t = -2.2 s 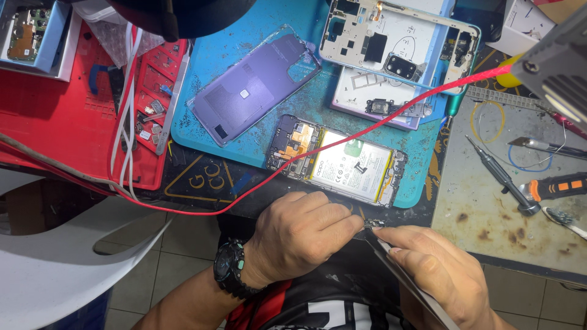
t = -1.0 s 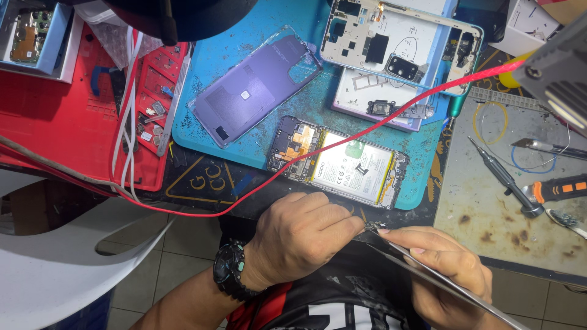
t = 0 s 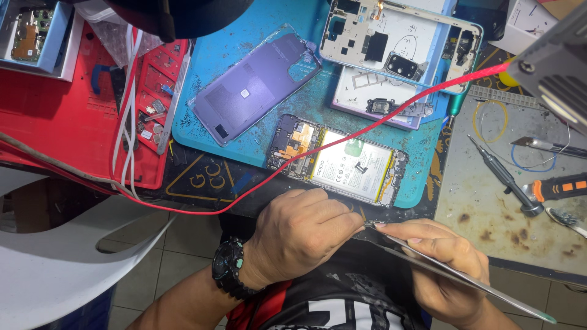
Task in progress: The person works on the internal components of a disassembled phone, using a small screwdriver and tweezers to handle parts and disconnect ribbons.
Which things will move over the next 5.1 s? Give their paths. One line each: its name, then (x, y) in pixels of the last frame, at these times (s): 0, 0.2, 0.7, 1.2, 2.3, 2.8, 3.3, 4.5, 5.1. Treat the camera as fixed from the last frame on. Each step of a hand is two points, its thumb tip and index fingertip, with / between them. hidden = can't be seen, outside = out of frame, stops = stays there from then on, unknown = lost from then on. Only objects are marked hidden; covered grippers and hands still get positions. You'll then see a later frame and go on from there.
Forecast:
long metal tweezers: (456, 275) (451, 274) (454, 276) (443, 282) (442, 280) (472, 293) (480, 295) (432, 289) (411, 298)
small dark circuit board: (371, 224) (369, 223) (371, 225) (373, 224) (368, 227) (380, 232) (372, 242) (368, 239) (365, 239)
left hand: (358, 228)/(355, 223) (359, 228)/(355, 223) (356, 228)/(354, 222) (349, 229)/(354, 222) (348, 231)/(352, 224) (365, 243)/(359, 235) (369, 248)/(361, 234) (354, 246)/(351, 236) (353, 244)/(351, 235)
right hand: (403, 243)/(417, 240) (401, 242)/(414, 240) (406, 244)/(419, 241) (399, 246)/(415, 243) (396, 246)/(411, 243) (424, 273)/(435, 270) (426, 277)/(431, 277) (400, 267)/(414, 259) (386, 279)/(402, 262)

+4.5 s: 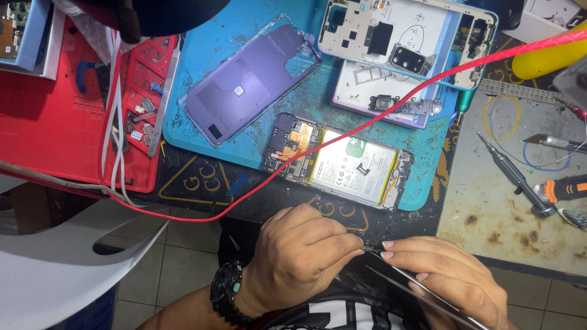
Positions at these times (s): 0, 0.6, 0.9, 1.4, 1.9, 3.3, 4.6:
long metal tweezers: (442, 304) (419, 313) (440, 302) (449, 300) (443, 304) (449, 300) (459, 295)
right hand: (407, 278)/(424, 271) (392, 290)/(409, 275) (398, 274)/(414, 267) (402, 267)/(420, 264) (402, 276)/(419, 270) (395, 270)/(419, 263) (401, 257)/(419, 259)

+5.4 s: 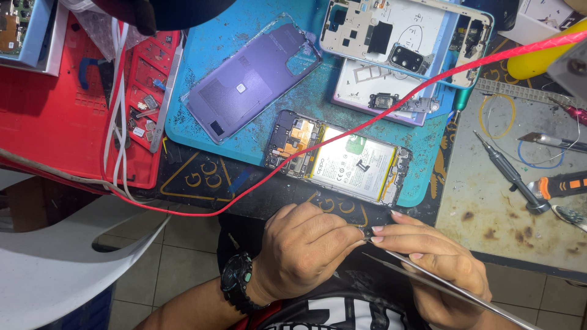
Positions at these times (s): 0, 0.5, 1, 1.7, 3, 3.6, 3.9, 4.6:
long metal tweezers: (452, 289) (449, 291) (463, 293) (435, 300) (423, 303) (498, 290) (504, 289) (505, 288)
small dark circuit board: (368, 235) (367, 235) (372, 239) (366, 231) (365, 230) (376, 228) (362, 219) (371, 226)
left hand: (360, 237)/(358, 234) (362, 242)/(357, 235) (363, 244)/(356, 237) (359, 235)/(358, 231) (357, 234)/(359, 231) (355, 236)/(364, 226) (349, 244)/(353, 217) (345, 234)/(349, 230)
right hand: (403, 257)/(418, 255) (404, 260)/(418, 259) (416, 262)/(425, 256) (398, 263)/(413, 257) (398, 264)/(412, 267) (458, 271)/(470, 262) (472, 273)/(486, 259) (468, 272)/(478, 258)

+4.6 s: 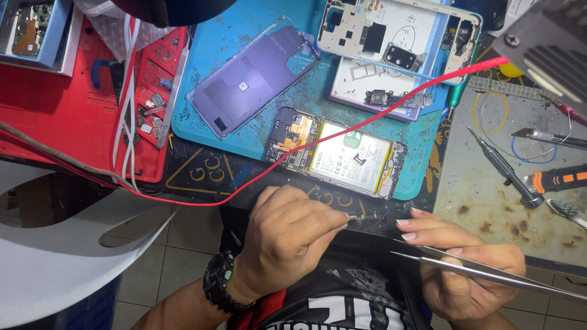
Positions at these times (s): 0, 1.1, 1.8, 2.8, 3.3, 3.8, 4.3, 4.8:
long metal tweezers: (493, 274) (438, 285) (425, 287) (440, 283) (435, 278) (444, 278) (455, 279) (438, 278)
small dark circuit board: (363, 217) (359, 224) (357, 224) (360, 227) (356, 224) (358, 227) (363, 230) (358, 234)
left hand: (339, 226)/(343, 221) (344, 233)/(344, 221) (347, 232)/(346, 222) (346, 231)/(348, 221) (347, 231)/(346, 221) (349, 235)/(348, 225) (349, 236)/(346, 226) (347, 242)/(345, 232)
right hand: (457, 260)/(467, 247) (391, 248)/(405, 241) (385, 251)/(395, 246) (391, 252)/(406, 245) (387, 245)/(401, 241) (390, 252)/(406, 243) (406, 252)/(418, 244) (396, 253)/(407, 243)

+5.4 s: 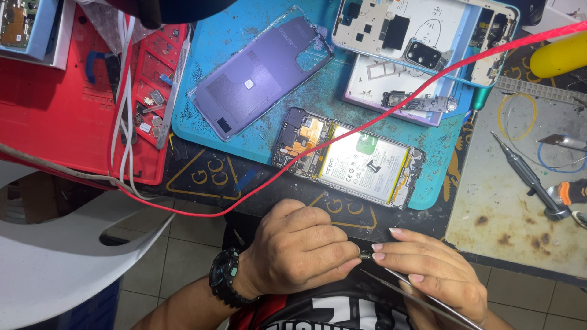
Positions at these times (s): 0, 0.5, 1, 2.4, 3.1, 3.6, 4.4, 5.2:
long metal tweezers: (438, 305) (437, 309) (442, 309) outside (547, 279) (514, 286) (498, 294) (566, 272)
small dark circuit board: (366, 255) (365, 256) (369, 256) (372, 244) (378, 231) (378, 237) (376, 234) (374, 234)
yellow needle-tip squeeze bottle: (561, 55) (561, 55) (561, 55) (561, 55) (576, 53) (480, 247) (482, 247) (528, 229)
left hand: (358, 261)/(351, 254) (356, 261)/(354, 253) (356, 259)/(357, 252) (358, 251)/(357, 241) (354, 235)/(359, 232) (361, 240)/(358, 234) (360, 242)/(358, 237) (356, 239)/(355, 234)
right hand: (395, 275)/(418, 267) (398, 280)/(421, 272) (408, 281)/(429, 271) (549, 259)/(571, 252) (531, 147)/(552, 115) (489, 251)/(490, 222) (499, 256)/(482, 229) (527, 244)/(529, 212)

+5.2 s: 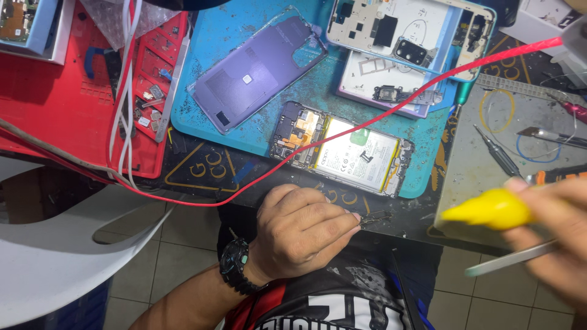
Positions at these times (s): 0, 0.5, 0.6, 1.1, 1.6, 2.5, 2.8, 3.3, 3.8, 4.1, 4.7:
long metal tweezers: (545, 248) (539, 253) (538, 254) (531, 259) (449, 265) (485, 268) (481, 272) (464, 282) (450, 274) (447, 273) (438, 282)
small dark circuit board: (372, 219) (372, 211) (373, 209) (374, 215) (371, 222) (367, 232) (365, 230) (366, 223) (373, 220) stops
yellow needle-tip squeeze bottle: (510, 208) (525, 59) (525, 58) (535, 58) stops
left hand: (355, 226)/(355, 220) (353, 219)/(358, 208) (353, 219)/(357, 208) (356, 221)/(357, 212) (354, 227)/(356, 219) (349, 237)/(355, 245) (348, 237)/(356, 243) (349, 231)/(353, 225) (356, 226)/(355, 218) stops
right hand: (510, 225)/(510, 196) (515, 144)/(524, 130) (516, 144)/(523, 131) (542, 251)/(501, 223) (418, 260)/(423, 244) (437, 260)/(460, 244) (431, 258)/(456, 247) (412, 260)/(438, 248) (399, 250)/(420, 236) (397, 249)/(417, 235) (388, 247)/(416, 240)

